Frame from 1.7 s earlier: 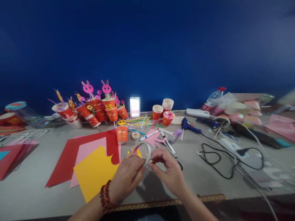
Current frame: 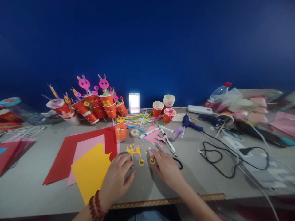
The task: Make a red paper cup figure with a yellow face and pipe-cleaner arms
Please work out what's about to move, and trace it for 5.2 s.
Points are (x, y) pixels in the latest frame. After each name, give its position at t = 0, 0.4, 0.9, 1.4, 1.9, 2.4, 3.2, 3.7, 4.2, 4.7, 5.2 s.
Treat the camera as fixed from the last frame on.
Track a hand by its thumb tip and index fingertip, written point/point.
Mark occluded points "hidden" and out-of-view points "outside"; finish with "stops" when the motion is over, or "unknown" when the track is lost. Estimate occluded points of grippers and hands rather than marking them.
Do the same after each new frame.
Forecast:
white tape roll: (124, 160) (123, 162) (123, 162) (123, 162) (123, 162) (123, 162) (123, 162) (124, 161) (132, 158) (134, 157) (134, 156)
small yellow paper circle: (153, 161) (153, 161) (150, 165) (146, 164) (145, 166) (145, 165) (143, 166) (153, 160) stops
left hand: (133, 170)/(136, 167) (142, 170)/(145, 170) (147, 170)/(151, 161) (145, 168)/(147, 159) (145, 170)/(148, 161) (144, 168)/(148, 161) (142, 167)/(138, 149) (132, 168)/(131, 165) (132, 168)/(134, 166) (135, 173)/(138, 162) (136, 172)/(140, 162)
right hand: (159, 164)/(150, 151) (159, 164)/(150, 150) (152, 166)/(150, 149) (152, 164)/(154, 167) (148, 164)/(149, 168) (148, 163)/(148, 169) (146, 165)/(147, 169) (156, 157)/(153, 158) (140, 174)/(136, 166) (144, 167)/(141, 167) (144, 165)/(143, 167)

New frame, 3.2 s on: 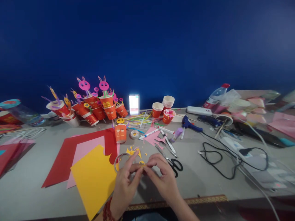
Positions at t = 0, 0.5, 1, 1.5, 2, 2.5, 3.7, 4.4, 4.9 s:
white tape roll: (123, 163) (124, 162) (132, 159) (134, 158) (134, 158) (134, 157) (121, 162) stops
small yellow paper circle: (143, 168) (153, 161) (154, 161) (154, 161) (154, 161) (154, 161) (154, 161) (154, 161) hidden
small yellow paper circle: (142, 163) (142, 163) (142, 163) (142, 163) (142, 163) (142, 163) (142, 163) (143, 163) (148, 171)
left hand: (142, 168)/(138, 150) (132, 169)/(131, 166) (132, 169)/(134, 168) (136, 175)/(138, 163) (136, 173)/(140, 164) (136, 170)/(140, 161) (125, 171)/(131, 166) (139, 164)/(142, 164) (145, 168)/(145, 170)
right hand: (146, 167)/(147, 170) (156, 158)/(153, 159) (140, 175)/(136, 167) (144, 168)/(141, 169) (145, 166)/(143, 168) (144, 166)/(143, 168) (154, 159)/(154, 163) (156, 161)/(155, 165) (154, 163)/(152, 159)

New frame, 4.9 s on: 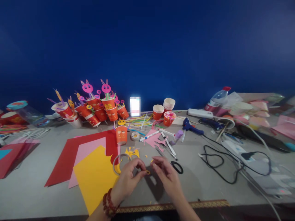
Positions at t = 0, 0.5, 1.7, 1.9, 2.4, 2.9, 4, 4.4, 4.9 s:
small yellow paper circle: (147, 173) (145, 173) (145, 168) (145, 169) (143, 166) (143, 168) stops
left hand: (145, 170)/(144, 172) (143, 170)/(144, 171) (144, 174)/(147, 164) (145, 174)/(147, 164) (142, 171)/(144, 164) (141, 167)/(140, 157) (142, 168)/(143, 175) (142, 169)/(142, 177) (141, 171)/(142, 180)
right hand: (154, 166)/(152, 161) (147, 170)/(148, 158) (149, 169)/(148, 173) (148, 168)/(147, 172) (150, 172)/(143, 170) (150, 170)/(150, 155) (147, 168)/(148, 176) (148, 169)/(148, 173) (147, 172)/(143, 173)

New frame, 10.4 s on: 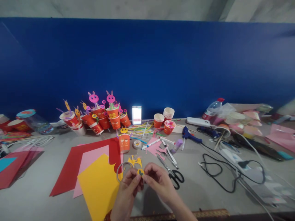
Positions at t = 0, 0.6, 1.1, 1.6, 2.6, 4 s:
small yellow paper circle: (141, 173) (139, 160) (145, 153) (149, 150) (150, 145) (152, 145)
red cup figure with yellow face: (124, 143) (124, 143) (126, 143) (126, 153) (132, 163) (134, 165)
left hand: (141, 175)/(138, 177) (138, 164)/(137, 167) (127, 140)/(118, 135) (129, 152)/(124, 144) (134, 159)/(125, 149) (135, 161)/(126, 151)
right hand: (143, 176)/(146, 179) (140, 162)/(144, 166) (147, 154)/(149, 158) (152, 150)/(153, 154) (152, 146)/(154, 149) (149, 146)/(151, 150)

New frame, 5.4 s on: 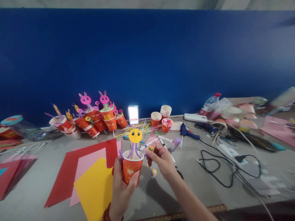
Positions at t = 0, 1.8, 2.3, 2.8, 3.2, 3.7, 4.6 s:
small yellow paper circle: (154, 172) hidden (155, 167) (145, 166) (145, 166) (146, 164) (142, 171)
small yellow paper circle: (151, 149) hidden (143, 149) (146, 150) (148, 150) (149, 153) (149, 153)
red cup figure with yellow face: (132, 169) hidden (131, 171) (135, 169) (138, 168) (139, 165) (139, 163)
right hand: (146, 150)/(150, 155) (159, 171)/(154, 172) (156, 167)/(155, 167) (145, 167)/(147, 168) (146, 165)/(147, 166) (147, 164)/(148, 165) (146, 173)/(143, 172)

